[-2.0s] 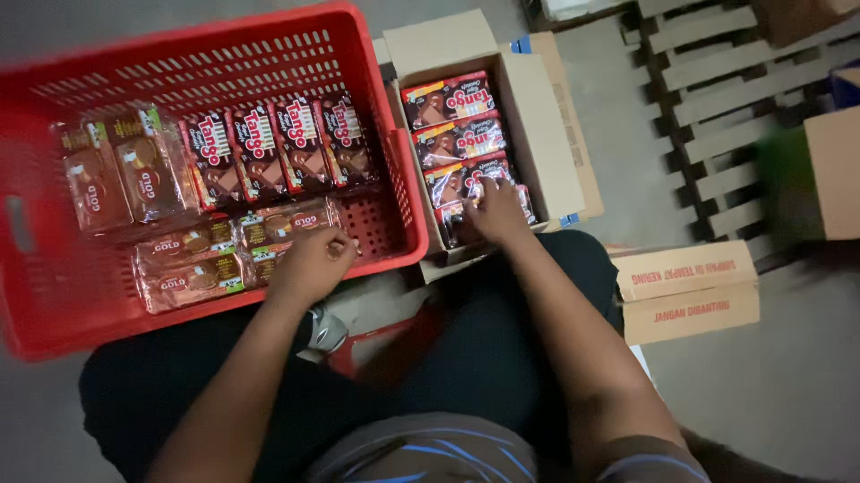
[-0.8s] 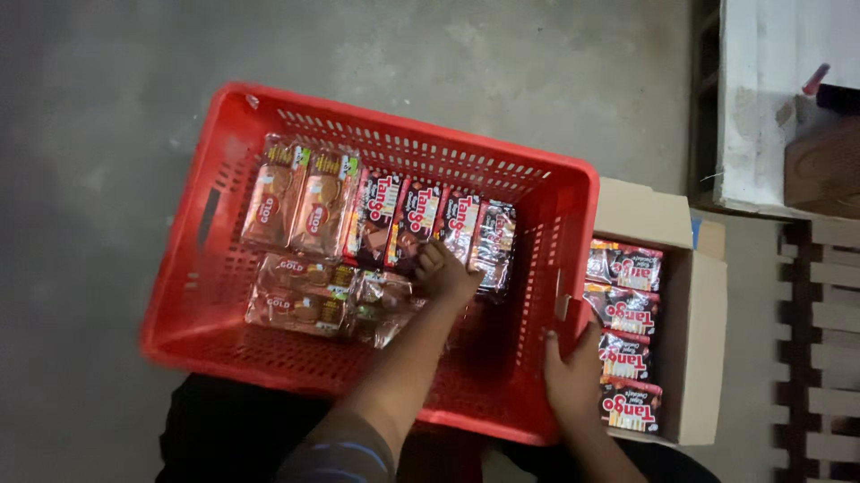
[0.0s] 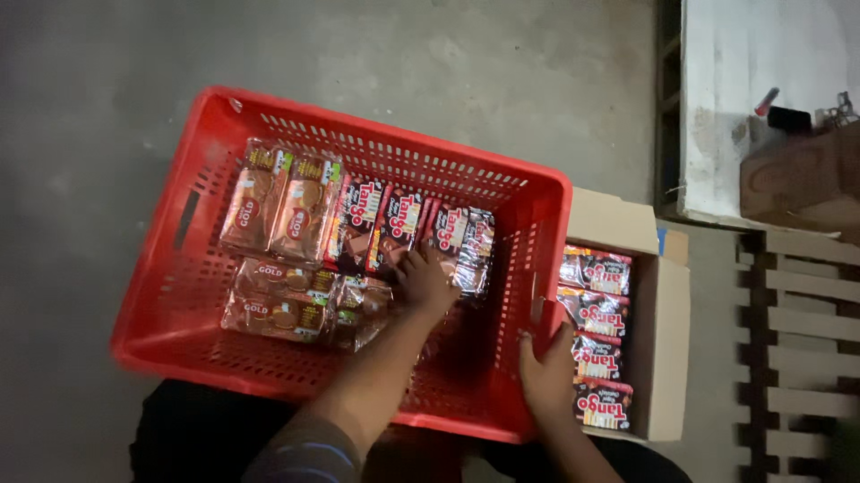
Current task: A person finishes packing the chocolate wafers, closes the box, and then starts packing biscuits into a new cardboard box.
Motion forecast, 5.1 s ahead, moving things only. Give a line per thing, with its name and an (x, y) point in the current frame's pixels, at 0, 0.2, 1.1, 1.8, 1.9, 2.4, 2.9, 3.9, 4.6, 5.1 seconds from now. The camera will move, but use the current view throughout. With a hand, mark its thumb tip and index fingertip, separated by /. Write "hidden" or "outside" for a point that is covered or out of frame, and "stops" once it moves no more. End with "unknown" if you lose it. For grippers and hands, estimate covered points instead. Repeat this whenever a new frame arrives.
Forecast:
red plastic crate: (347, 262) (346, 262) (358, 255) (358, 255) (358, 255) (364, 253) (370, 256) (358, 262) (376, 268) (369, 261)
Tango chocolate wafer pack: (443, 241) (447, 238) (465, 480) (624, 409) (613, 390) (581, 355) (596, 359) (593, 366) stops
left hand: (462, 290)/(424, 241) (472, 268)/(441, 241) outside/(437, 408) (476, 423)/(479, 367) (468, 415)/(470, 360) (461, 417)/(466, 371) (462, 419)/(466, 376) (471, 421)/(464, 389) (396, 255)/(385, 251) (414, 282)/(383, 245)
right hand: (527, 331)/(545, 320) (528, 333)/(543, 324) (492, 441)/(483, 396) (637, 412)/(641, 385) (627, 389)/(624, 364) (577, 339)/(573, 327) (554, 348)/(578, 316) (546, 301)/(552, 287) (557, 309)/(555, 317) (556, 309)/(554, 317)

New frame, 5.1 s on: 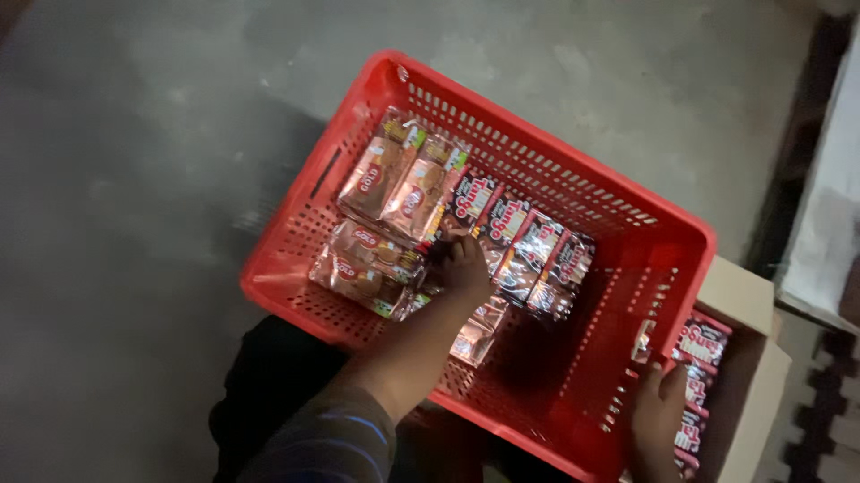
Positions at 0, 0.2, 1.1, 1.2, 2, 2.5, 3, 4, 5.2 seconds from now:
red plastic crate: (481, 262) (475, 261) (474, 254) (474, 258) (549, 398) (513, 305) (511, 282) (513, 275) (489, 285)
Tango chocolate wafer pack: (501, 231) (499, 234) (526, 268) (518, 298) outside (697, 478) (679, 381) (686, 380) (697, 401)
left hand: (496, 288)/(475, 244) (495, 288)/(478, 244) (500, 304)/(487, 271) (479, 333)/(476, 298) outside (540, 469)/(525, 428) (529, 461)/(512, 421) (526, 464)/(512, 421) (536, 449)/(536, 425)
right hand: (659, 366)/(651, 373) (659, 368)/(651, 361) (652, 366)/(650, 362) (649, 365)/(653, 357) outside outside (700, 392)/(714, 378) (646, 371)/(677, 345) (586, 401)/(588, 391)

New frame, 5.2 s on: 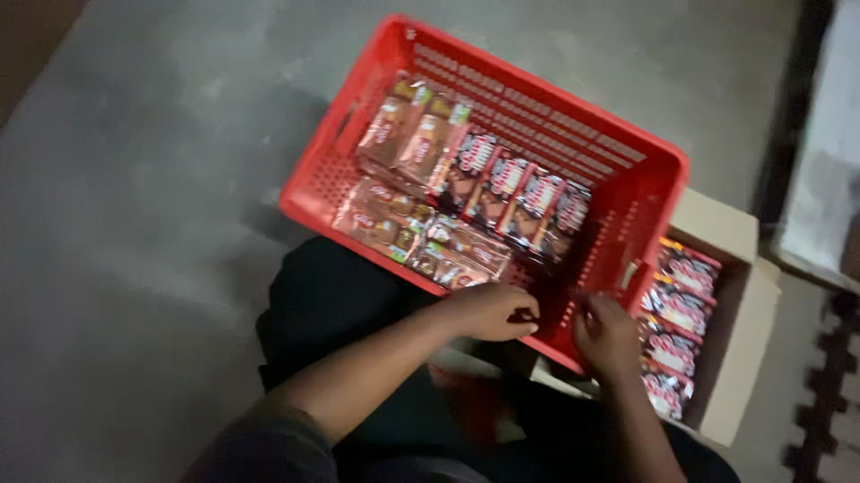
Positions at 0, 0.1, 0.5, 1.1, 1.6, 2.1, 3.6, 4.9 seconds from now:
red plastic crate: (486, 192) (487, 196) (484, 192) (479, 185) (478, 187) (473, 179) (489, 207) (505, 190)
Tango chocolate wafer pack: (466, 169) (466, 169) (466, 169) (472, 164) (472, 153) (498, 218) (731, 320) (713, 274)
left hand: (533, 332)/(533, 320) (517, 296)/(520, 293) (479, 180)/(473, 186) (477, 197)/(460, 206) (489, 165)/(465, 180) (471, 209)/(467, 217) (547, 374)/(542, 338) (539, 373)/(540, 347)
right hand: (580, 311)/(581, 301) (583, 316)/(576, 306) (588, 317)/(577, 313) (595, 320)/(582, 316) (591, 317)/(580, 312) (580, 305)/(585, 294) (761, 350)/(750, 326) (675, 275)/(689, 251)

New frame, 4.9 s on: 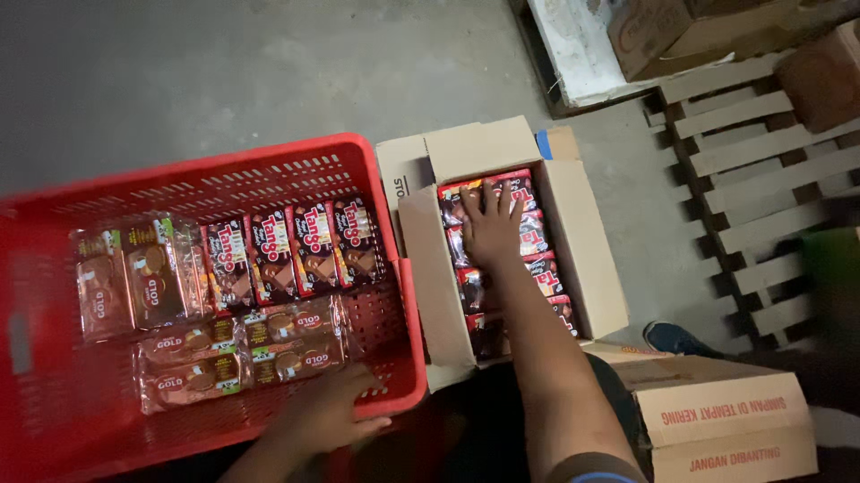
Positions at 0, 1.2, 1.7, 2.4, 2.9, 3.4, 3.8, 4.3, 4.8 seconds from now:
red plastic crate: (195, 309) (190, 308) (215, 302) (235, 302) (223, 304) (210, 309) (220, 302) (143, 365) (182, 340)
Tango chocolate wafer pack: (228, 264) (228, 264) (228, 264) (228, 264) (239, 253) (171, 268) (5, 350) (300, 458) (525, 365)
left hand: (387, 423)/(379, 391) (394, 418)/(382, 389) (300, 333)/(308, 323) (239, 287)/(256, 296) (259, 322)/(273, 298) (202, 270)/(203, 277) (31, 368)/(53, 358) (278, 434)/(287, 431) (357, 402)/(345, 381)
right hand: (464, 219)/(462, 188) (405, 259)/(412, 242) (405, 267)/(411, 258) (411, 269)/(412, 266) (402, 269)/(409, 263) (402, 270)/(415, 260) (406, 266)/(421, 253) (342, 439)/(340, 376) (563, 361)/(550, 326)

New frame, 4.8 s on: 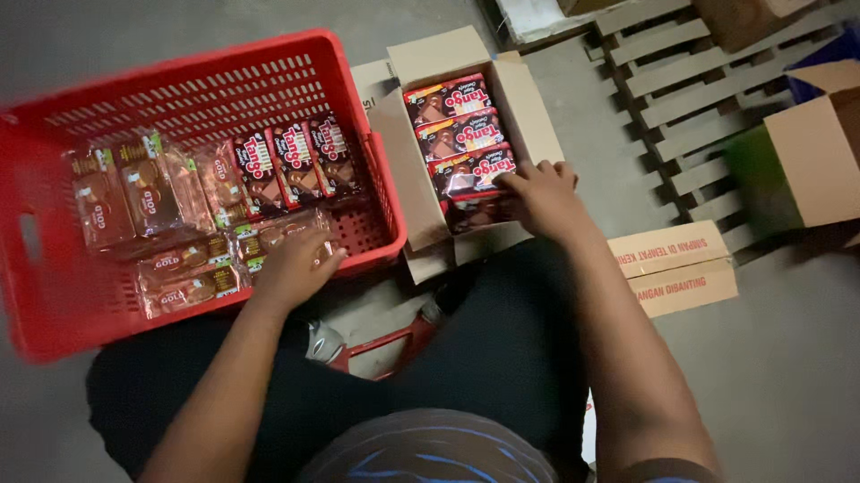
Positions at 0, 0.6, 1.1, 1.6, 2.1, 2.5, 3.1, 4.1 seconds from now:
red plastic crate: (188, 195) (204, 190) (207, 187) (206, 193) (200, 197) (185, 189) (210, 196) (190, 192)
left hand: (346, 252)/(334, 243) (340, 257)/(339, 251) (341, 257)/(339, 253) (341, 257)/(338, 253) (342, 260)/(339, 255) (337, 255)/(336, 247) (265, 196)/(270, 198) (235, 176)/(226, 184)
right hand: (516, 212)/(502, 182) (482, 206)/(478, 192) (454, 217)/(472, 178) (447, 226)/(468, 185) (458, 212)/(471, 182) (385, 169)/(399, 149) (391, 174)/(404, 157) (383, 171)/(388, 162)

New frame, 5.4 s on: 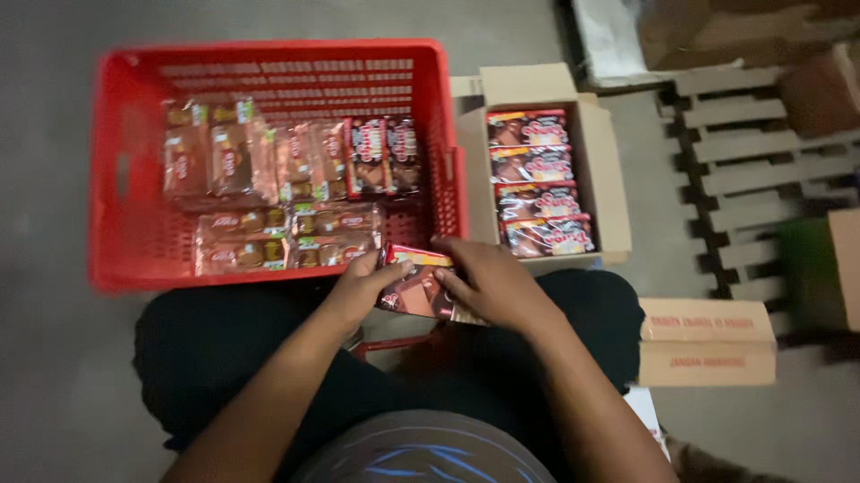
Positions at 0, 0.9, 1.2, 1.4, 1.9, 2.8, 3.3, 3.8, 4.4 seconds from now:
red plastic crate: (275, 165) (298, 156) (300, 157) (298, 155) (296, 157) (281, 156) (281, 156) (279, 159) (273, 166)
Tango chocolate wafer pack: (430, 284) (546, 201) stops
Tango chocolate wafer pack: (367, 157) (367, 157) (367, 157) (367, 157) (367, 157) (367, 157) (367, 157) (372, 155) (336, 154)
left hand: (416, 265)/(416, 262) (412, 258)/(407, 250) (407, 260)/(402, 254) (404, 261)/(401, 253) (406, 263)/(403, 251) (407, 241)/(407, 237) (372, 180)/(352, 185) (369, 177)/(359, 182) (308, 180)/(311, 178)
right hand: (439, 272)/(437, 240) (544, 203)/(537, 184) (528, 191)/(529, 184) (514, 193)/(524, 176) (504, 197)/(549, 178) (445, 170)/(463, 150) (448, 173)/(465, 159) stops

